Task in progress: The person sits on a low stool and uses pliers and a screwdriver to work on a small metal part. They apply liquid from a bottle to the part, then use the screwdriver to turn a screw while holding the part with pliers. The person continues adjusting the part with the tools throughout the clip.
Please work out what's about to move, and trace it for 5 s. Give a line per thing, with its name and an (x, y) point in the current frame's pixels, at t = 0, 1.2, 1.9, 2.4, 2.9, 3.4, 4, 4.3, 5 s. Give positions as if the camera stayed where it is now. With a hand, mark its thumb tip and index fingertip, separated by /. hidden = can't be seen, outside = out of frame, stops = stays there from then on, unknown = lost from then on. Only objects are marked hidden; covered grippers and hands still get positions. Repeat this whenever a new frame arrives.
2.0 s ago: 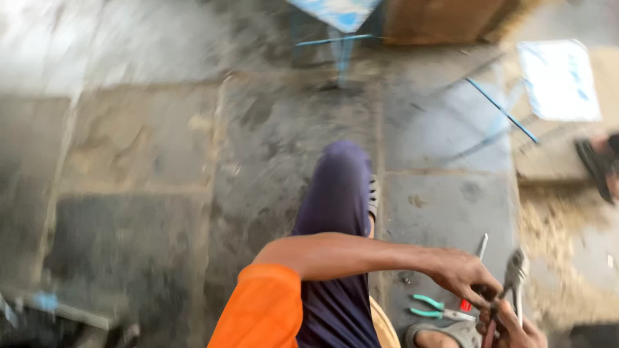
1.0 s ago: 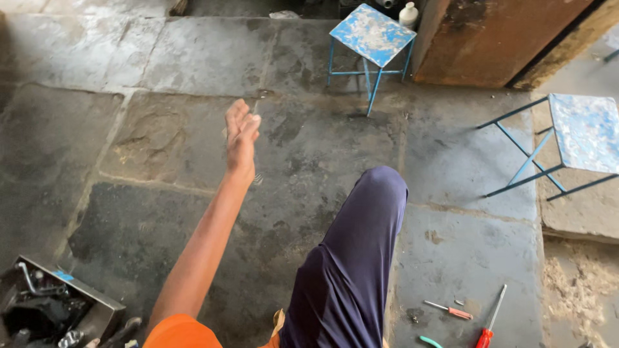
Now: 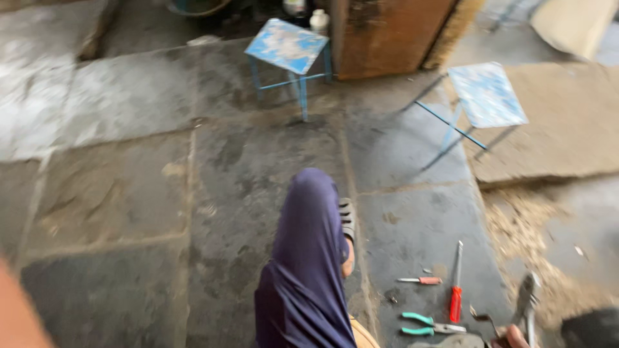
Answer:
combination pliers with one red grip: hidden (508, 308) (501, 313) (483, 312) (471, 304) (462, 294) (453, 288) (455, 293) (457, 298)
small metal lever part: hidden (463, 321) (470, 325) (468, 298) (468, 254) (462, 258) (449, 252) (448, 252) (445, 244)
left hand: (16, 151)/(22, 148) (116, 119)/(121, 118) (478, 347)/(476, 325) (472, 304)/(456, 295) (473, 246)/(449, 259) (467, 246)/(442, 263) (452, 232)/(431, 254) (451, 231)/(430, 255) (461, 223)/(419, 231)

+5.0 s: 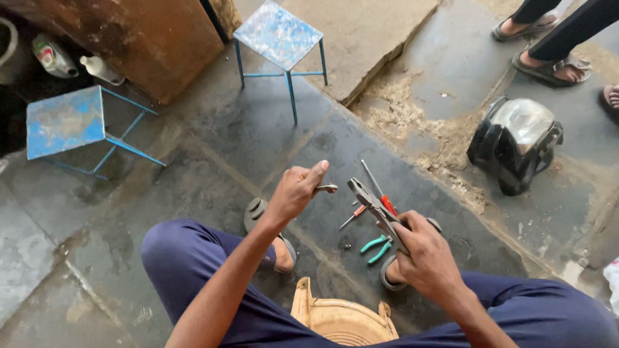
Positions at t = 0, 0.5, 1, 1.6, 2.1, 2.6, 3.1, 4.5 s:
combination pliers with one red grip: (378, 211) (367, 216) (367, 221) (393, 203) (359, 203) (346, 224) (334, 244) (334, 244)
small metal lever part: (327, 189) (328, 208) (332, 219) (379, 196) (320, 165) (325, 178) (330, 190) (347, 193)
cream squeeze bottle with nozzle: hidden hidden hidden hidden outside outside (391, 157) (408, 176)
left hand: (324, 164)/(304, 194) (334, 185)/(310, 208) (338, 195)/(321, 215) (380, 212)/(373, 208) (315, 176)/(317, 186) (263, 184)/(270, 193) (326, 200)/(315, 196) (344, 194)/(336, 193)
right hand: (402, 250)/(386, 228) (398, 234)/(384, 218) (402, 239)/(387, 228) (395, 206)/(381, 210) (362, 224)/(369, 226) (189, 338)/(204, 190) (369, 204)/(393, 141) (439, 181)/(409, 159)

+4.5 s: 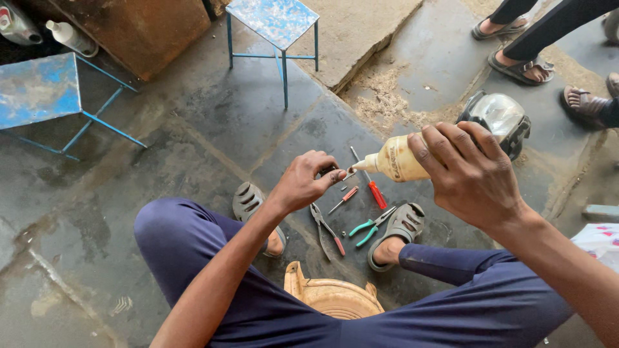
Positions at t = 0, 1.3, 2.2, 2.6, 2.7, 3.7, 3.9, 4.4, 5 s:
small metal lever part: (346, 174) (346, 174) (347, 160) (347, 162) (347, 168) (317, 154) (305, 146) (299, 141) (310, 165)
cream squeeze bottle with nozzle: (406, 158) (406, 161) (415, 150) (411, 150) (411, 150) (400, 158) (403, 171) stops
left hand: (344, 174)/(334, 174) (343, 173)/(335, 176) (330, 155)/(335, 176) (333, 158)/(337, 176) (339, 165)/(336, 175) (310, 164)/(309, 177) (298, 156)/(303, 169) (285, 153)/(295, 167) (287, 171)/(301, 185)
right hand: (440, 160)/(414, 138) (440, 158)/(416, 141) (443, 159)/(428, 130) (438, 157)/(425, 130) (440, 157)/(422, 129) (383, 167)/(408, 151) (385, 177)/(414, 167) (330, 144)/(315, 155) (295, 59)/(285, 83)

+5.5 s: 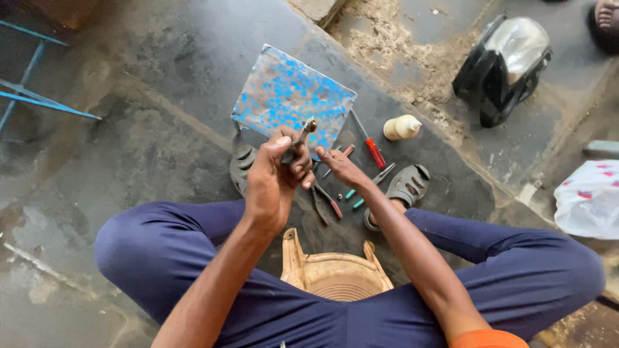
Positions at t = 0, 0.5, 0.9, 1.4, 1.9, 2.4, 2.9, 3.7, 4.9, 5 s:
combination pliers with one red grip: (320, 196) (320, 196) (316, 190) (315, 188) (362, 192) (343, 148) (357, 156) (374, 162) (345, 140) (369, 138)
small metal lever part: (306, 131) (300, 141) (301, 153) (305, 154) (313, 150) (318, 150) (317, 152) (326, 148) stops
left hand: (281, 139)/(291, 149) (293, 143)/(298, 148) (302, 161)/(301, 165) (302, 161)/(306, 164) (314, 161)/(313, 160) (316, 160)/(313, 158) (317, 159)/(313, 159) (322, 158)/(319, 157) (324, 150)/(324, 152) (324, 152)/(325, 153)
right hand: (321, 141)/(318, 160) (362, 174)/(378, 181) (314, 201)/(330, 184) (310, 203)/(323, 188) (367, 209)/(360, 201) (356, 173)/(362, 166) (354, 169)/(368, 169) (360, 168)/(370, 163) (355, 160)/(364, 157) (367, 161)/(376, 157)

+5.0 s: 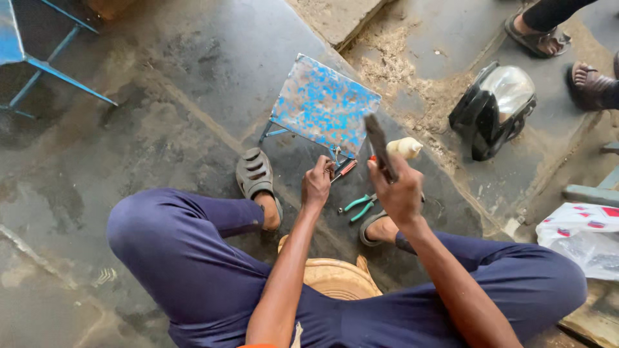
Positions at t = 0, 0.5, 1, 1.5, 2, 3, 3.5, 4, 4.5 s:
combination pliers with one red grip: (379, 148) (369, 152) (368, 169) (383, 182) (332, 191) (321, 208) stops
small metal lever part: (336, 158) (330, 151) (329, 154) (325, 157) (341, 130) (346, 156) (333, 155) (334, 145) (336, 143)
long red-handled screwdriver: (373, 159) (373, 159) (373, 159) (373, 159) (373, 159) (373, 159) (372, 155) (411, 159) (389, 163)
left hand: (330, 162)/(330, 163) (330, 156)/(330, 162) (326, 156)/(327, 157) (324, 159)/(328, 158) (332, 141)/(334, 151) (325, 155)/(324, 178) (330, 163)/(330, 168) (335, 147)/(336, 152) (338, 141)/(342, 146)
right hand: (373, 171)/(381, 169) (364, 177)/(373, 179) (360, 178)/(360, 173) (364, 171)/(368, 173) (337, 207)/(345, 213) (336, 196)/(341, 195) (368, 171)/(377, 157) (414, 172)/(414, 186) (409, 169)/(409, 185)

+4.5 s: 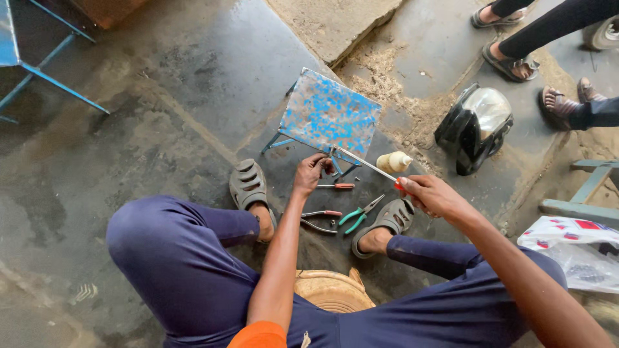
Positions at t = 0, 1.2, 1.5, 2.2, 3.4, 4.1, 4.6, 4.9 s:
combination pliers with one red grip: (316, 220) (316, 220) (316, 220) (316, 220) (316, 220) (316, 220) (303, 219) (302, 234)
small metal lever part: (331, 156) (330, 154) (329, 154) (329, 154) (333, 155) (317, 161) (318, 162) (319, 155)
long red-handled screwdriver: (384, 174) (382, 173) (382, 172) (382, 171) (374, 152) (348, 200) (346, 188) (346, 188)
left hand: (332, 153)/(336, 158) (328, 156)/(333, 160) (328, 156)/(332, 160) (328, 157)/(332, 161) (333, 156)/(336, 164) (316, 166)/(320, 170) (317, 171)/(321, 171) (311, 157)/(321, 166)
right hand: (402, 180)/(402, 197) (402, 180)/(401, 198) (402, 180)/(402, 198) (401, 178)/(400, 196) (385, 167)/(404, 164) (353, 212)/(357, 201) (309, 219)/(308, 210) (307, 225)/(310, 219)

